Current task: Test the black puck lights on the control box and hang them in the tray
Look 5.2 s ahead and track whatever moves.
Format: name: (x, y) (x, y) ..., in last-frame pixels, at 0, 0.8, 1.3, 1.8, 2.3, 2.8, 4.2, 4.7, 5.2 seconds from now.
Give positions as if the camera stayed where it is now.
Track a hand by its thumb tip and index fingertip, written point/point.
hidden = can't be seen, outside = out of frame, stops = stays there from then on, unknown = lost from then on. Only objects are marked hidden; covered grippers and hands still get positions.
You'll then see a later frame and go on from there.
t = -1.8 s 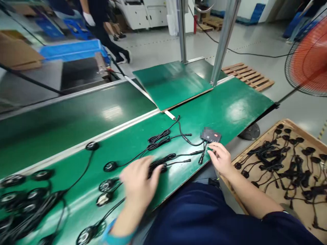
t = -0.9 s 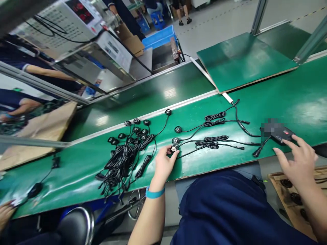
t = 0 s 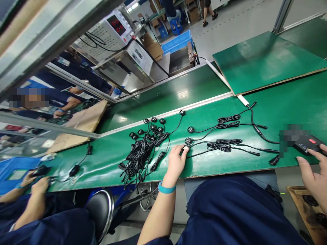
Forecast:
black puck light with cable: (188, 142) (188, 142) (189, 142) (188, 143) (190, 144) (190, 144) (197, 146) (198, 145) (195, 144)
black puck light with cable: (184, 150) (187, 149) (187, 149) (187, 149) (192, 151) (196, 150) (184, 154) stops
left hand: (187, 149)/(187, 147) (182, 147)/(183, 148) (189, 140)/(188, 139) (188, 142)/(188, 141) (264, 156)/(262, 146) (263, 154)/(258, 157) (271, 147)/(271, 149) (270, 147)/(271, 148) (272, 147)/(275, 144)
right hand: (303, 157)/(308, 150) (299, 157)/(309, 150) (299, 159)/(307, 150) (292, 157)/(301, 150) (272, 151)/(267, 150) (272, 152)/(268, 155) (280, 148)/(271, 145) (280, 149)/(270, 146) (280, 151)/(270, 148)

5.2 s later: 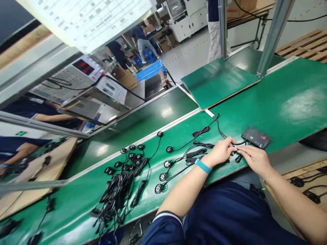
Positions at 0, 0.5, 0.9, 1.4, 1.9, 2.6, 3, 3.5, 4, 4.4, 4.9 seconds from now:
small white test piece: (167, 164) (167, 164) (166, 165) (166, 164) (166, 163) (155, 166) (161, 158) (168, 150) stops
left hand: (235, 148)/(237, 145) (200, 157)/(197, 149) (170, 167)/(165, 164) (170, 166)/(166, 162) (169, 167)/(165, 163) (159, 163)/(160, 164) (166, 148)/(165, 149) (169, 148)/(165, 146) (235, 156)/(233, 156) (232, 147)/(228, 141) (223, 127)/(222, 127)
right hand: (241, 151)/(235, 150) (251, 154)/(250, 151) (261, 154)/(261, 147) (259, 154)/(261, 146) (258, 154)/(261, 146) (259, 154)/(261, 147) (259, 153)/(261, 148) (256, 155)/(259, 146) (235, 153)/(235, 154) (241, 146)/(239, 147) (241, 146)/(237, 145)

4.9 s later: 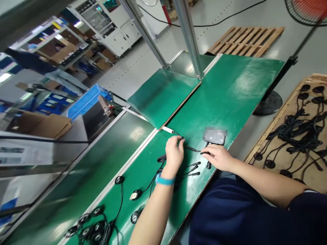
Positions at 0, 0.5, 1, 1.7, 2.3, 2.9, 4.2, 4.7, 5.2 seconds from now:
small white test piece: (133, 196) (133, 196) (133, 196) (133, 195) (132, 196) (130, 198) (129, 198) (125, 186) (129, 184)
black puck light with cable: (136, 195) (138, 193) (134, 195) (141, 186) (139, 188) (136, 193) (132, 198) (126, 186) (128, 190)
left hand: (183, 140)/(183, 140) (198, 158)/(200, 156) (200, 155)/(203, 155) (142, 189)/(140, 185) (143, 190)/(140, 185) (141, 192)/(140, 186) (139, 195)/(137, 189) (134, 181)/(130, 178) (185, 168)/(182, 161)
right hand: (203, 155)/(200, 153) (204, 155)/(200, 154) (204, 155)/(200, 154) (223, 150)/(222, 140) (222, 147)/(222, 135) (222, 147)/(222, 134) (219, 151)/(219, 138) (220, 151)/(219, 138) (206, 158)/(203, 153)

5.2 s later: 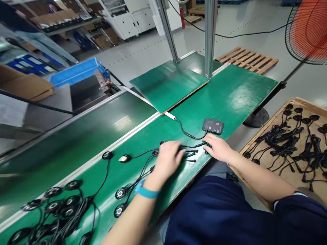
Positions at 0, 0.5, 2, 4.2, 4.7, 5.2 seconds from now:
small white test piece: (123, 159) (123, 159) (124, 158) hidden (133, 144) (133, 144)
left hand: (184, 150)/(182, 144) (196, 145)/(194, 149) (134, 157)/(129, 155) unknown
right hand: (204, 145)/(201, 141) (203, 144)/(202, 144) (221, 138)/(220, 131) (218, 142)/(217, 134) (201, 142)/(202, 143) (203, 138)/(203, 137)

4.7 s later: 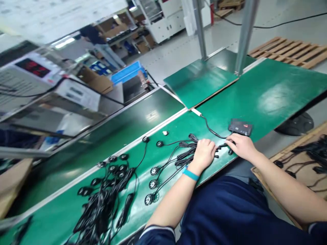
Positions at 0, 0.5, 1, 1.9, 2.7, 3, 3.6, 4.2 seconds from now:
black puck light with cable: (160, 144) (161, 146) (164, 148) (163, 155) (204, 190) (213, 194) (225, 195) outside
black puck light with cable: (155, 171) (155, 171) (155, 171) (153, 171) (205, 189) (212, 192) (217, 195) (219, 195)
black puck light with cable: (153, 184) (153, 184) (153, 184) (151, 182) (205, 187) (211, 190) (215, 193) (214, 191)
black puck light with cable: (149, 199) hidden hidden (141, 203) (203, 191) (211, 194) (215, 197) (216, 195)
left hand: (218, 148)/(215, 148) (215, 147)/(213, 148) (183, 191)/(176, 175) (186, 171)/(182, 155) (197, 161)/(196, 162) (206, 166)/(205, 166) (216, 172)/(216, 166) (212, 175)/(208, 169)
right hand: (225, 141)/(226, 142) (229, 137)/(228, 137) (192, 164)/(192, 143) (197, 182)/(191, 175) (221, 179)/(220, 168) (215, 183)/(215, 182) (227, 184)/(229, 187) outside

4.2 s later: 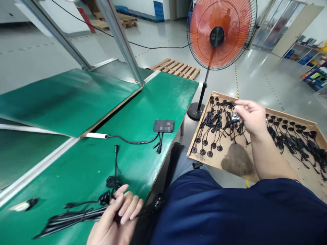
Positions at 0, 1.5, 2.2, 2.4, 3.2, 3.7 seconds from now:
black puck light with cable: (236, 118) (219, 156) stops
black puck light with cable: (157, 202) (198, 142) (230, 151) stops
black puck light with cable: (157, 203) (155, 208) (161, 201) (161, 196) (217, 121) (232, 157)
black puck light with cable: (156, 206) (154, 210) (159, 203) (158, 201) (142, 215) (162, 194)
left hand: (131, 192)/(127, 189) (128, 196)/(136, 186) (128, 193)/(134, 182) (125, 191)/(135, 180) (135, 200)/(141, 187) (139, 188)/(141, 184)
right hand: (235, 108)/(235, 104) (194, 128)/(196, 133) (229, 143)/(232, 147) (211, 146)/(211, 145) (222, 112)/(222, 111) (231, 149)/(231, 151)

